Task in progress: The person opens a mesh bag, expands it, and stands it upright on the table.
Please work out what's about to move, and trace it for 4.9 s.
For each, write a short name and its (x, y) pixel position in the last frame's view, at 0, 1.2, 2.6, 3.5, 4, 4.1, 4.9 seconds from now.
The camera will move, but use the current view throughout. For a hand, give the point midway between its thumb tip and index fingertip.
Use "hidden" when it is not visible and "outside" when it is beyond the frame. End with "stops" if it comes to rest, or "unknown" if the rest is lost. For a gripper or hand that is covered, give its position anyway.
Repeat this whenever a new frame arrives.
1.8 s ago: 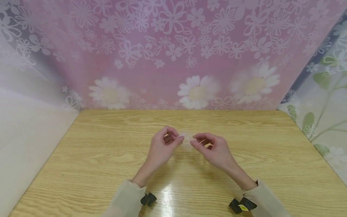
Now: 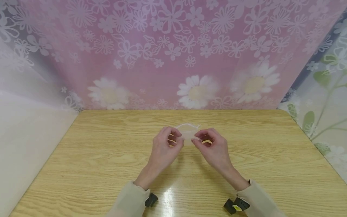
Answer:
small white mesh drawstring bag: (188, 133) (187, 133) (187, 125) (186, 124) (187, 124) (186, 123) (185, 126)
left hand: (184, 138) (184, 138) (184, 137) (180, 132) (180, 133) (180, 133) (185, 135)

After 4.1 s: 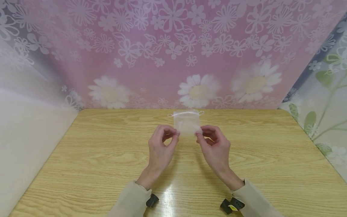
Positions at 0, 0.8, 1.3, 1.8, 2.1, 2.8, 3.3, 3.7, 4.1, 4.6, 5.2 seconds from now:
small white mesh drawstring bag: (187, 122) (186, 126) (185, 132) (186, 136) (187, 135) (187, 133) (187, 131) (186, 130) (186, 130) (188, 129) (189, 131)
right hand: (201, 131) (200, 135) (197, 136) (198, 135) (198, 137) (199, 136) (198, 136) (195, 141) (198, 142) (208, 130) (204, 129)

